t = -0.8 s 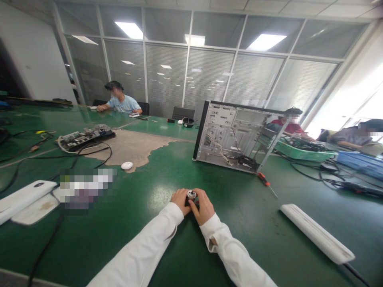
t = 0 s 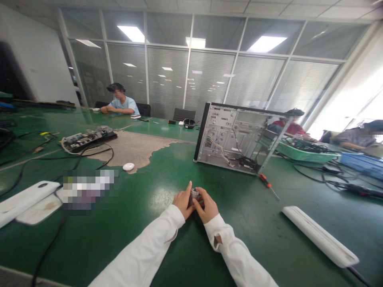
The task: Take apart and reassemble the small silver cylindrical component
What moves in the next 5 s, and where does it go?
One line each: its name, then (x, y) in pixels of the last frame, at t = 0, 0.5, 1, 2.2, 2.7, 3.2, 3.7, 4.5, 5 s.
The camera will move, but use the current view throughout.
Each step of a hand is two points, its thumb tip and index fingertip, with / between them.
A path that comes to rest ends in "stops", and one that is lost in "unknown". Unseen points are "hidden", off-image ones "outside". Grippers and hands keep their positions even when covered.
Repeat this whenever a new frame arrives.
silver metal cylinder: (194, 196) (195, 196) (194, 196) (195, 197) (200, 202) (204, 194) (199, 194) (200, 197) (198, 194)
left hand: (194, 206)/(190, 183) (194, 204)/(192, 184) (193, 197)/(188, 183) (193, 202)/(192, 187) (197, 209)/(204, 197) (199, 200)/(198, 197) (196, 203)/(194, 196) (195, 203)/(202, 193) (197, 201)/(195, 195)
right hand: (195, 201)/(196, 190) (199, 198)/(203, 194) (199, 198)/(202, 198) (201, 199)/(202, 200) (205, 195)/(205, 198) (209, 195)/(211, 192) (207, 195)/(206, 191) (206, 194)/(206, 195) (201, 198)/(206, 191)

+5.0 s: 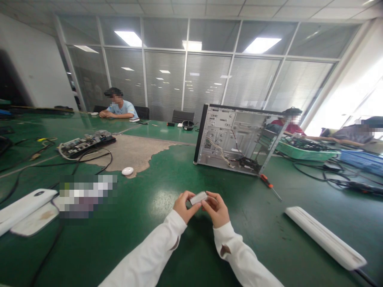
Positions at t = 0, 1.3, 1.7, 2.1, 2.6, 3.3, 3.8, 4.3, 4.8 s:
silver metal cylinder: (199, 198) (203, 208) (203, 203) (197, 204) (194, 200) (194, 202) (195, 205) (192, 199) (190, 199)
small dark metal insert: hidden hidden hidden (197, 204) (196, 201) (195, 198) (199, 205) (204, 204) (207, 203)
left hand: (199, 205)/(196, 199) (198, 208)/(204, 202) (192, 209)/(199, 194) (197, 213)/(200, 196) (194, 206)/(196, 193) (194, 212)/(194, 193) (199, 213)/(199, 202) (195, 209)/(195, 197) (191, 210)/(188, 197)
right hand: (202, 202)/(207, 195) (205, 198)/(201, 200) (206, 202)/(208, 193) (200, 211)/(199, 198) (199, 212)/(200, 195) (198, 214)/(196, 199) (201, 205)/(197, 202) (208, 201)/(205, 200) (215, 209)/(207, 200)

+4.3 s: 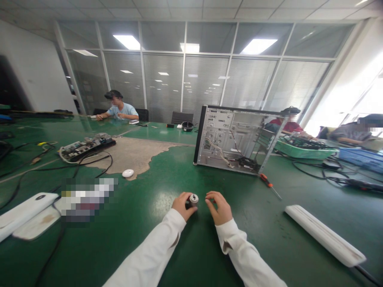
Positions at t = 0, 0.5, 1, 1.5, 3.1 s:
left hand: (195, 209)/(195, 198) (191, 211)/(188, 198) (191, 209)/(188, 198) (190, 209)/(188, 198) (197, 216)/(201, 209)
right hand: (208, 202)/(205, 201) (215, 209)/(207, 200) (214, 209)/(207, 200) (214, 208)/(208, 199) (297, 210)/(294, 208)

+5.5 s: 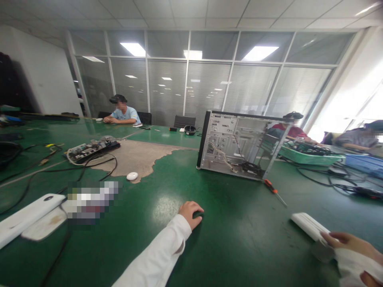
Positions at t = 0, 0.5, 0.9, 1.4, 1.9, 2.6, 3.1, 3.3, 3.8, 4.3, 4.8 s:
silver metal cylinder: hidden hidden hidden hidden (201, 204) (201, 202) (192, 202) (190, 200) (198, 202) (203, 206) (204, 200)
left hand: (200, 219)/(204, 213) (201, 219)/(204, 213) (201, 219)/(204, 213) (194, 218)/(199, 203) (198, 216)/(197, 206) (199, 210)/(197, 199) (193, 198)/(189, 190) (197, 200)/(194, 192) (201, 207)/(200, 194) (202, 211)/(204, 201) (203, 211)/(203, 204)

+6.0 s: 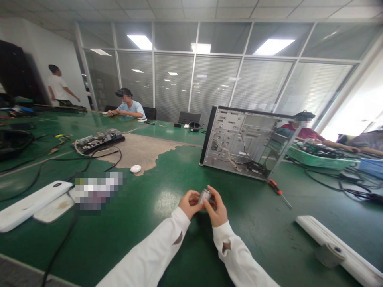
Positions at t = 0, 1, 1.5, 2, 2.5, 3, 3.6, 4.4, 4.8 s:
left hand: (206, 205)/(200, 197) (200, 194)/(202, 199) (205, 207)/(200, 196) (199, 194)/(202, 199) (199, 190)/(204, 204) (204, 200)/(202, 201) (198, 191)/(206, 210) (201, 212)/(202, 204) (204, 215)/(202, 201)
right hand: (203, 201)/(208, 188) (206, 199)/(212, 190) (206, 200)/(211, 190) (209, 199)/(212, 187) (209, 198)/(212, 188) (209, 198)/(213, 187) (210, 199)/(212, 187) (201, 207)/(205, 191) (218, 193)/(215, 192)

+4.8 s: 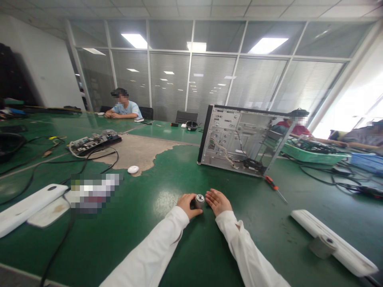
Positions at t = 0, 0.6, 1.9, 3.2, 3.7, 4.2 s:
silver metal cylinder: (199, 201) (199, 200) (192, 196) (341, 281) (353, 281) (365, 282)
small dark metal insert: (200, 197) (200, 197) (210, 200) (210, 200) (210, 200) hidden
left hand: (202, 213)/(200, 199) (201, 213)/(199, 199) (193, 205)/(190, 194) (199, 206)/(203, 205) (199, 205)/(203, 204) (190, 201)/(193, 199)
right hand: (215, 191)/(213, 191) (201, 200)/(199, 195) (221, 206)/(216, 198) (325, 279)/(337, 266) (326, 285)/(336, 269) (218, 212)/(212, 196)

